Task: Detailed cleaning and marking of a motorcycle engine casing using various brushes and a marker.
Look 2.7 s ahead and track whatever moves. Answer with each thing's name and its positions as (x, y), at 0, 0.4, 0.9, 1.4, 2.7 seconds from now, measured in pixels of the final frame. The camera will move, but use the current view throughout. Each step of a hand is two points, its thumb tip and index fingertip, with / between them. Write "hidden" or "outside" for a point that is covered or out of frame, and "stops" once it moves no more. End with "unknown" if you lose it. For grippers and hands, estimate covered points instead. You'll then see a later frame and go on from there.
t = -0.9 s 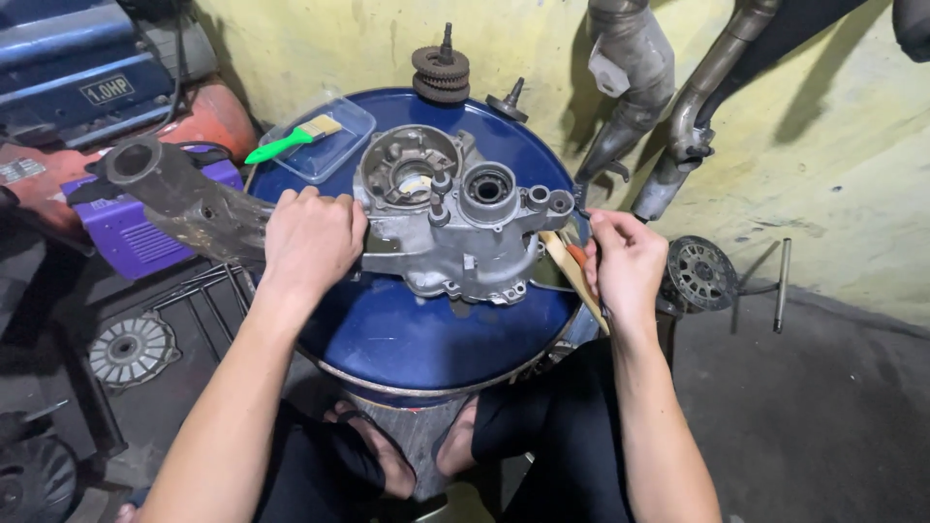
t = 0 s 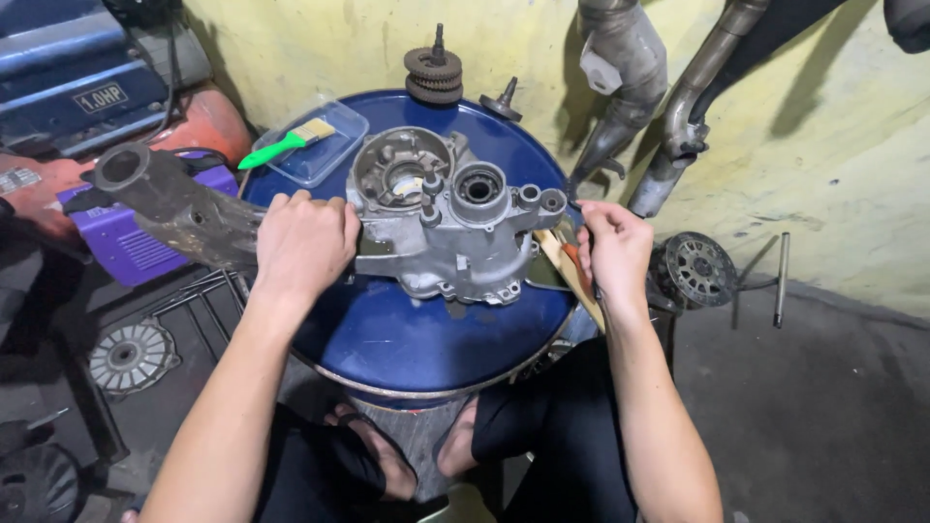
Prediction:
thin black marker: (578, 208) (579, 228) (579, 252) (581, 206) (578, 208)
right hand: (590, 209)/(576, 203) (593, 229)/(579, 222) (593, 255)/(581, 247) (595, 209)/(582, 203) (591, 206)/(576, 204)

